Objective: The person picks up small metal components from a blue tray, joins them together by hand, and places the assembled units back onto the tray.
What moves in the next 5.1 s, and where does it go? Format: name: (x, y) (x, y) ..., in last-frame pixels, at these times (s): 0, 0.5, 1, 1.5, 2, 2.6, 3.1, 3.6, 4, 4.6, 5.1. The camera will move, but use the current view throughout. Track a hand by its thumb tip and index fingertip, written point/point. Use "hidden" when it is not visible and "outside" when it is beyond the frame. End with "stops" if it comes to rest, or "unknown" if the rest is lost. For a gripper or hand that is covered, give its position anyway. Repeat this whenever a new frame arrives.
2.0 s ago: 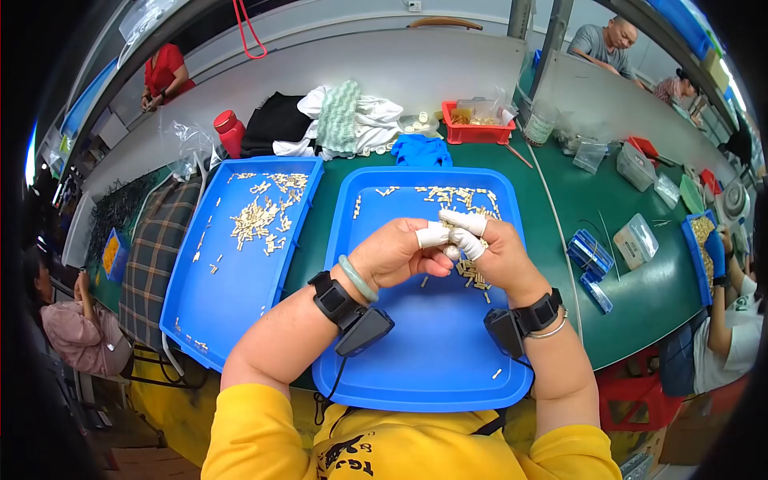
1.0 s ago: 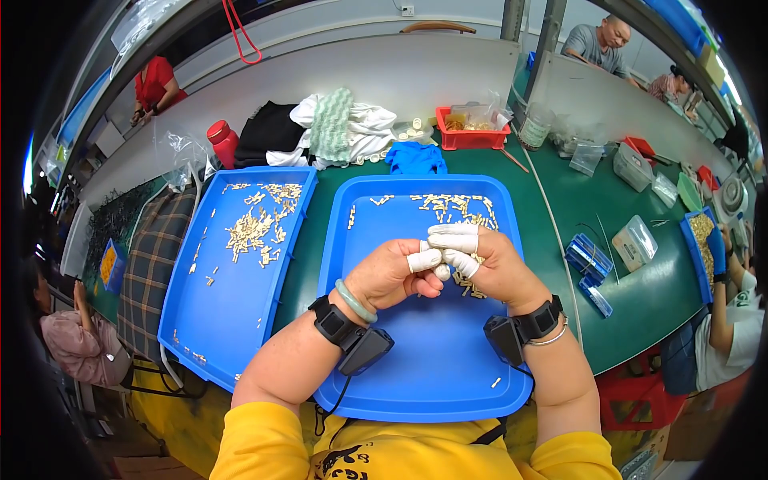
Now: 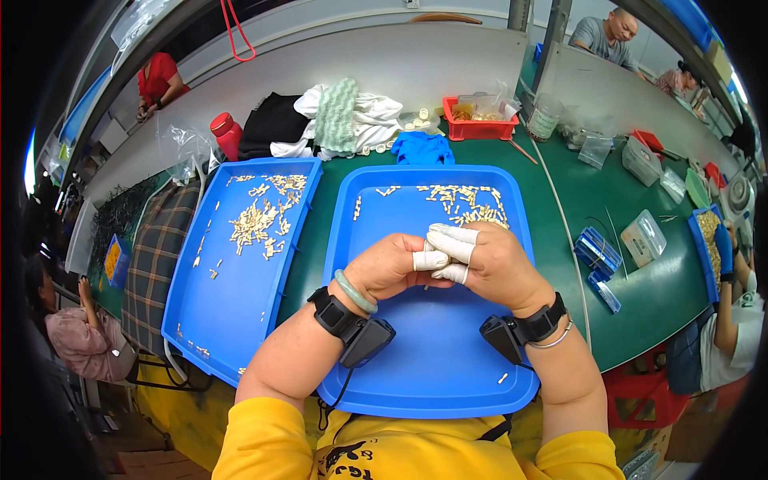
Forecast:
bunch of small brass tubes: (452, 249) (449, 252) (446, 255) (444, 253) (444, 254) (426, 236) (400, 280) (413, 285) (305, 289) (253, 285) hidden
left hand: (439, 254)/(455, 257) (446, 265)/(460, 263) (450, 268)/(460, 250) (452, 264)/(460, 246) (450, 264)/(455, 248) (434, 247)/(444, 228) (414, 297)/(418, 275) (418, 295)/(429, 277) (293, 283)/(309, 277) (238, 288)/(236, 276) (312, 192)/(347, 179)
right hand: (438, 271)/(432, 237) (444, 271)/(432, 249) (441, 272)/(443, 210) unknown

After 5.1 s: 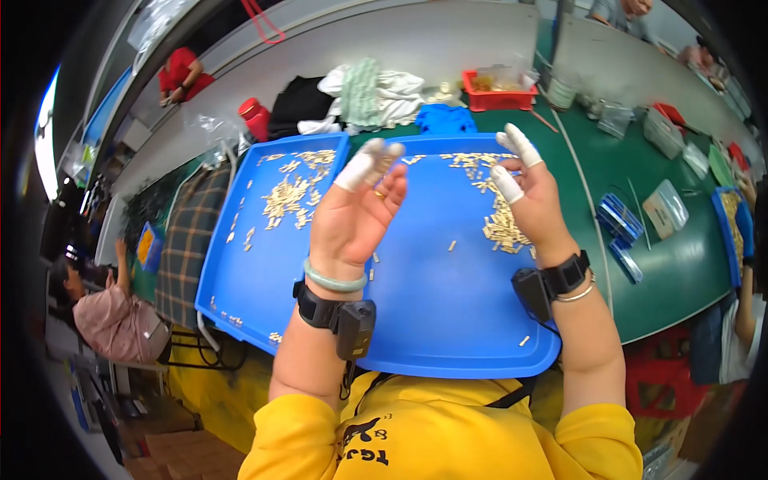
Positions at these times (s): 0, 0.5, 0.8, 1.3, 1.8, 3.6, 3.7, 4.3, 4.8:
bunch of small brass tubes: hidden hidden hidden hidden hidden (479, 208) (479, 208) (472, 210) (464, 198)
left hand: (342, 159)/(374, 147) (470, 233)/(490, 210) (476, 238)/(489, 225) (484, 231)/(483, 231) (495, 226)/(496, 227) (468, 204)/(480, 208) (469, 205)/(481, 208) (478, 223)/(485, 212) (474, 211)/(481, 193)
right hand: (490, 178)/(503, 129) (494, 176)/(506, 138) (492, 182)/(498, 148) (492, 181)/(491, 153) (493, 177)/(489, 153) (473, 221)/(463, 187) (473, 221)/(463, 187) (474, 221)/(466, 177) (475, 213)/(472, 165)

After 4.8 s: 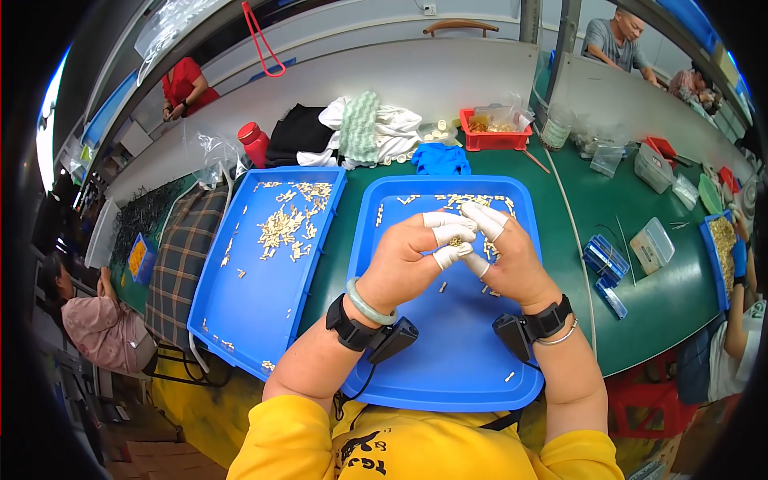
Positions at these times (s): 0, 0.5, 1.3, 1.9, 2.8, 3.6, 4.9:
bunch of small brass tubes: (456, 242) (441, 260) (432, 258) (276, 253) hidden hidden hidden
left hand: (464, 255)/(472, 239) (451, 273)/(458, 258) (442, 269)/(447, 253) (260, 261)/(262, 240) (473, 276)/(484, 254) (486, 277)/(493, 274) (474, 242)/(478, 241)
right hand: (466, 254)/(465, 209) (466, 253)/(465, 209) (471, 253)/(465, 208) (475, 251)/(468, 209) (485, 223)/(489, 189) unknown

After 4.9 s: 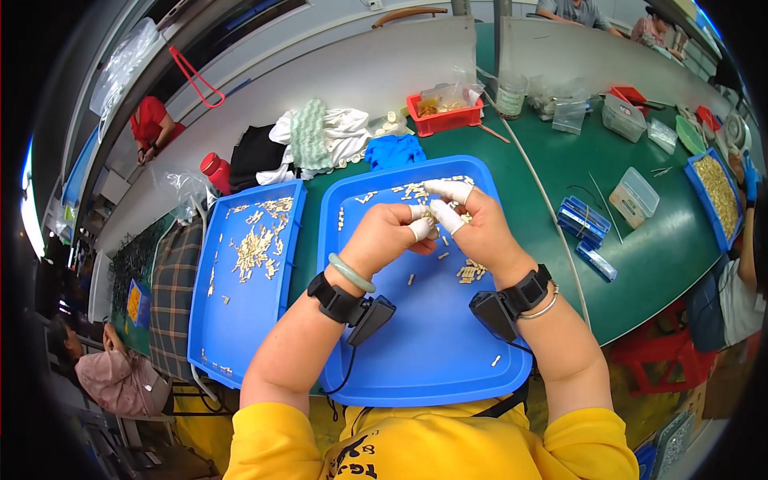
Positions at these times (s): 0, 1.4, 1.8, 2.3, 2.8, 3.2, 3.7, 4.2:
bunch of small brass tubes: (430, 216) hidden (413, 247) (389, 266) (377, 286) (373, 271) (344, 290) (306, 287)
left hand: (432, 228)/(438, 226) (415, 249)/(432, 247) (420, 257)/(428, 251) (398, 274)/(406, 259) (383, 291)/(387, 274) (390, 282)/(397, 268) (359, 293)/(361, 276) (321, 291)/(321, 273)
right hand: (434, 210)/(427, 188) (420, 257)/(405, 238) (418, 257)/(400, 218) (419, 251)/(407, 204) (425, 248)/(412, 206) unknown

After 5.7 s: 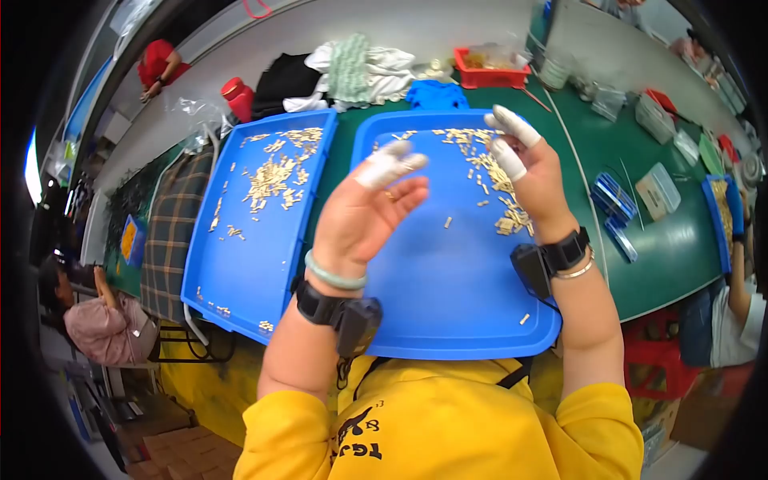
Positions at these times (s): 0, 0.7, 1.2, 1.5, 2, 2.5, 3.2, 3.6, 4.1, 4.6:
bunch of small brass tubes: hidden hidden hidden hidden hidden hidden (464, 165) (463, 178) (460, 180) (457, 182)
left hand: (372, 157)/(402, 147) (497, 214)/(491, 213) (483, 219)/(480, 220) (484, 216)/(481, 217) (486, 214)/(483, 214) (489, 214)/(486, 216) (460, 161)/(466, 163) (460, 174)/(467, 175) (466, 198)/(475, 194) (459, 193)/(470, 172)
right hand: (492, 147)/(493, 112) (497, 134)/(497, 105) (490, 134)/(489, 110) (493, 136)/(490, 115) (496, 136)/(489, 116) (498, 137)/(488, 119) (469, 181)/(463, 149) (466, 194)/(459, 161) (465, 203)/(453, 173) (467, 191)/(461, 142)

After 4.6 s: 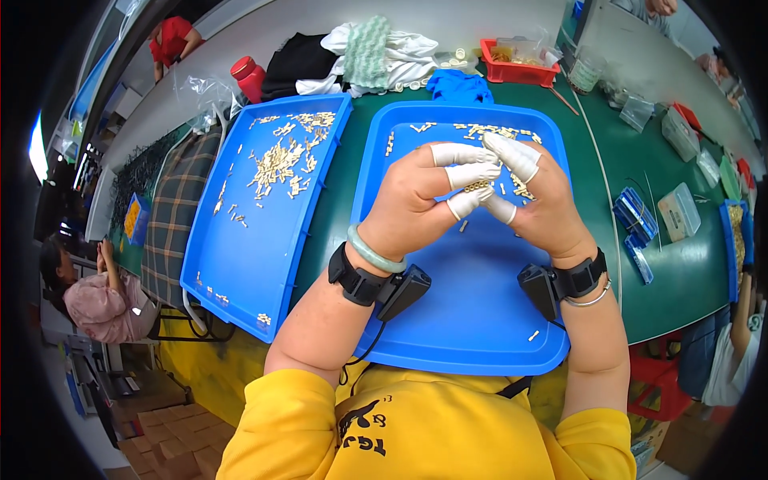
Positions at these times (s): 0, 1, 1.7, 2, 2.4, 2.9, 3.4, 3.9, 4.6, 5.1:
bunch of small brass tubes: (478, 186) (463, 182) (458, 173) (461, 172) (466, 171) (349, 127) (230, 159) (231, 165) hidden hidden
left hand: (478, 199)/(494, 177) (467, 191)/(483, 166) (461, 179)/(475, 153) (461, 178)/(476, 152) (467, 177)/(480, 151) (358, 126)/(369, 98) (221, 160)/(212, 136) (217, 167)/(214, 146) (399, 75)/(409, 66) (476, 145)/(470, 130)
right hand: (487, 196)/(486, 142) (485, 199)/(487, 145) (490, 198)/(487, 146) (490, 199)/(488, 145) (493, 196)/(490, 146) (495, 197)/(489, 148) (500, 193)/(493, 143) (498, 195)/(492, 144) (536, 144)/(539, 110) (524, 154)/(526, 122)

